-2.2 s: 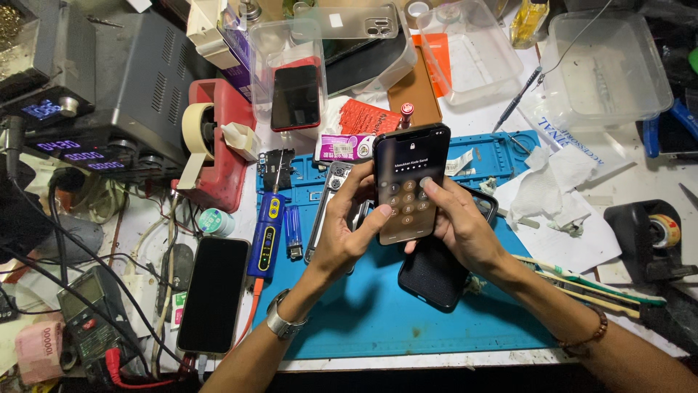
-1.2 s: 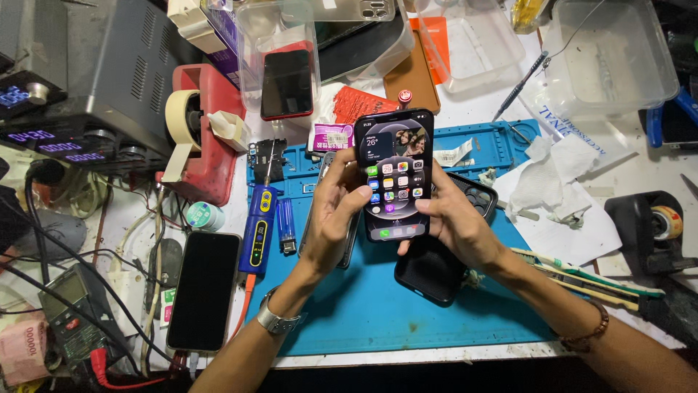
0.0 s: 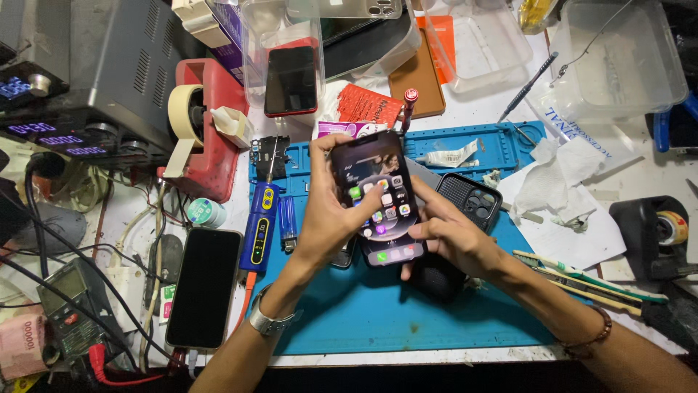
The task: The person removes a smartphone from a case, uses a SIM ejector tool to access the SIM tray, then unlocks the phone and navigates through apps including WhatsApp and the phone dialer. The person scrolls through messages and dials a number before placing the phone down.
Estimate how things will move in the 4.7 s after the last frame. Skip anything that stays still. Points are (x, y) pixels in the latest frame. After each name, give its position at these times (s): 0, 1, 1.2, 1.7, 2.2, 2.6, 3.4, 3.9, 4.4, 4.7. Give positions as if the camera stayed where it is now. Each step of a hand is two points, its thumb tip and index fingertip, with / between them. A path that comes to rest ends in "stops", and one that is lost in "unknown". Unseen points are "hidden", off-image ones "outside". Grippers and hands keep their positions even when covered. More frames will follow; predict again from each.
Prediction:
black touchscreen iPhone: (378, 199) (387, 185) (382, 193) (378, 194) (385, 188) (374, 196) (375, 189) (385, 186) (393, 180) (395, 182)
left hand: (385, 195)/(350, 147) (353, 175)/(366, 147) (341, 172)/(351, 155) (352, 215)/(357, 150) (350, 223)/(353, 133) (357, 172)/(357, 147) (341, 215)/(355, 151) (343, 214)/(357, 144) (347, 208)/(367, 144) (349, 208)/(368, 146)
right hand: (412, 237)/(387, 176) (421, 191)/(390, 156) (423, 195)/(382, 171) (427, 194)/(381, 173) (431, 196)/(388, 164) (416, 214)/(376, 180) (422, 212)/(381, 184) (390, 256)/(383, 174) (401, 241)/(397, 162) (419, 188)/(396, 171)

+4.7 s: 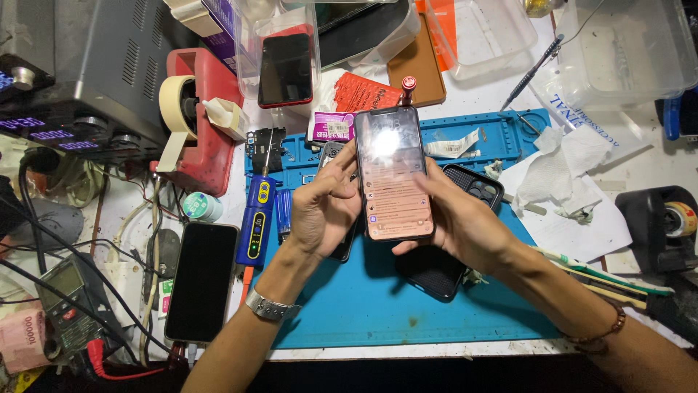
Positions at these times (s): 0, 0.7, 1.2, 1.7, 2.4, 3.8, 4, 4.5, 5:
black touchscreen iPhone: (394, 175) (391, 176) (389, 174) (386, 173) (385, 175) (385, 175) (386, 173) (383, 173) (371, 190)
left hand: (347, 202)/(366, 138) (372, 182)/(378, 139) (349, 198)/(363, 140) (359, 190)/(366, 136) (374, 189)/(370, 140) (371, 188)/(372, 140) (364, 196)/(366, 140) (351, 170)/(365, 135) (332, 149)/(347, 144)
right hand: (418, 181)/(394, 164) (448, 156)/(386, 161) (449, 159)/(385, 160) (446, 164)/(383, 161) (447, 167)/(383, 165) (452, 161)/(381, 165) (457, 159)/(383, 161) (454, 153)/(380, 162) (437, 178)/(374, 185)

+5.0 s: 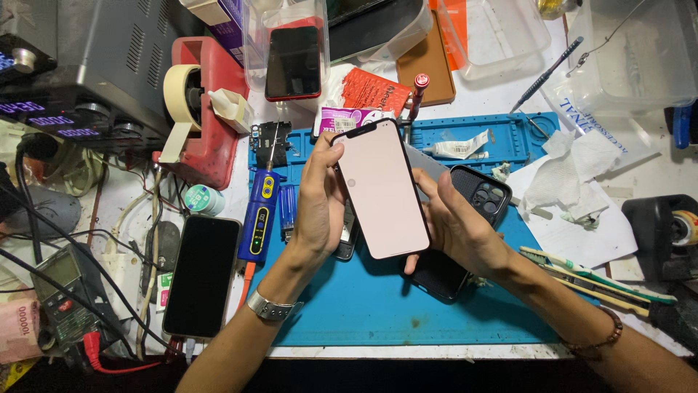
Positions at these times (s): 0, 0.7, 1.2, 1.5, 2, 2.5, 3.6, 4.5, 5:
black touchscreen iPhone: (381, 189) (382, 186) (391, 177) (419, 147) (420, 146) (416, 145) (408, 156) (412, 177) (411, 190)
left hand: (342, 145)/(357, 141) (362, 155)/(358, 142) (346, 146)/(365, 134) (393, 188)/(398, 148) (395, 191)/(399, 151) (384, 191)/(395, 149) (375, 172)/(372, 137) (376, 193)/(381, 156) (378, 211)/(379, 173)
right hand: (450, 179)/(382, 184) (450, 175)/(383, 181) (472, 163)/(392, 165) (493, 153)/(420, 132) (452, 179)/(425, 138) (437, 216)/(427, 136) (435, 209)/(412, 143) (450, 165)/(415, 146) (446, 158)/(413, 155)

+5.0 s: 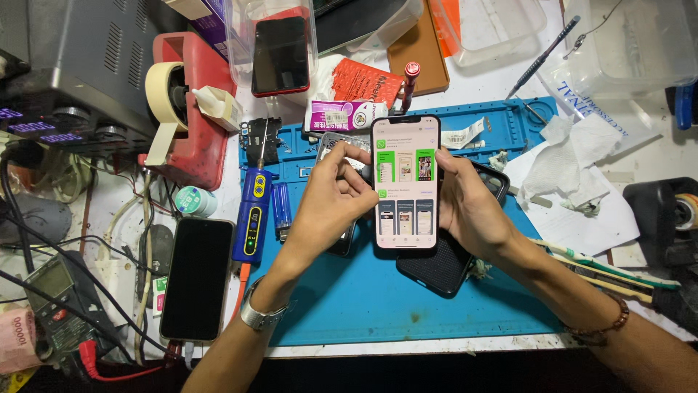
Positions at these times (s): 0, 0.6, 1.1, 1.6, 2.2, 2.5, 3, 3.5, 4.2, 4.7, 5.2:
black touchscreen iPhone: (406, 182) (411, 179) (419, 184) (420, 183) (424, 184) (427, 184) (407, 187) (422, 192) (418, 187) (418, 192) (419, 186)
small metal SIM tray: hidden hidden hidden (383, 195) (373, 183) (373, 183) (361, 170) (369, 172) (315, 250) (166, 274) (30, 296)
left hand: (373, 205)/(373, 166) (375, 197)/(378, 162) (387, 205)/(392, 170) (381, 204)/(389, 171) (372, 193)/(379, 168) (371, 192)/(377, 170) (359, 174)/(366, 165) (367, 175)/(372, 170) (313, 250)/(316, 250) (66, 361)/(64, 365) (21, 307)/(24, 303)
right hand: (440, 148)/(407, 146) (450, 137)/(408, 144) (446, 138)/(408, 152) (445, 133)/(404, 154) (459, 126)/(407, 147) (469, 121)/(413, 148) (430, 176)/(406, 154) (426, 165)/(405, 166) (438, 166)/(400, 159) (439, 171)/(401, 162) (440, 165)/(402, 155)

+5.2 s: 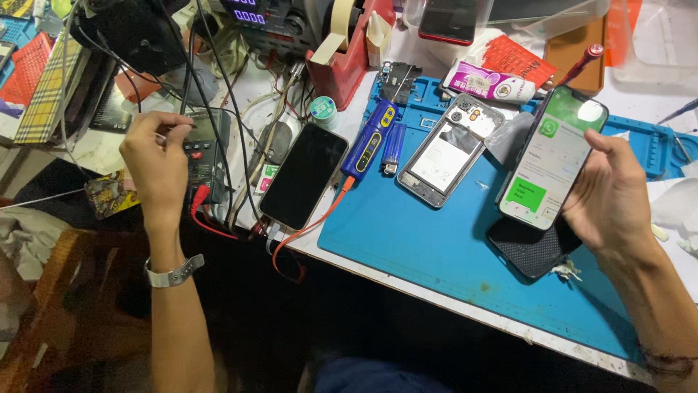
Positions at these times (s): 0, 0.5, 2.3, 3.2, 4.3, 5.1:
black touchscreen iPhone: (552, 158) (550, 156) (562, 154) (586, 151) (577, 145) (580, 141)
small metal SIM tray: (193, 127) (198, 134) hidden (560, 107) (548, 140) (560, 137)
left hand: (184, 132)/(189, 129) (192, 139)/(196, 132) (83, 89)/(99, 104) (555, 111)/(554, 108) (546, 141)/(552, 131) (533, 135)/(548, 125)
right hand: (591, 140)/(544, 126) (588, 138)/(547, 125) (621, 127)/(556, 125) (665, 106)/(587, 109) (550, 152)/(551, 144) (550, 147)/(550, 145)

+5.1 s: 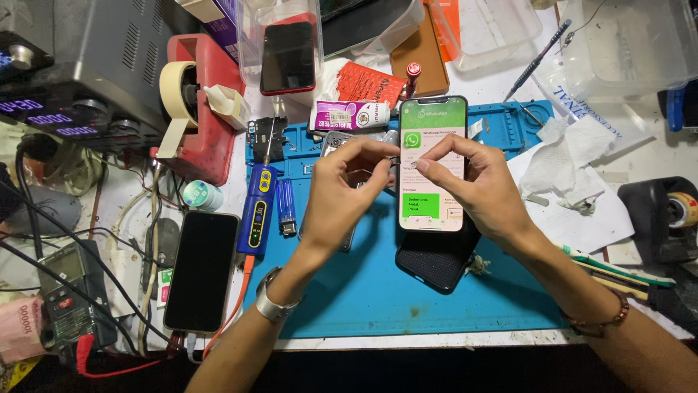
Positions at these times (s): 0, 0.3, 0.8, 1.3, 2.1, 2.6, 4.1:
left hand: (391, 170)/(400, 158) (393, 183)/(412, 172) (395, 185)/(412, 166) (398, 180)/(417, 162) (409, 170)/(411, 147) (415, 178)/(413, 164) (405, 178)/(403, 168)
right hand: (410, 177)/(410, 174) (418, 172)/(417, 170) (421, 167)/(418, 164) (420, 167)/(421, 163) (415, 170)/(416, 162) (416, 172)/(417, 164) (461, 149)/(470, 102)

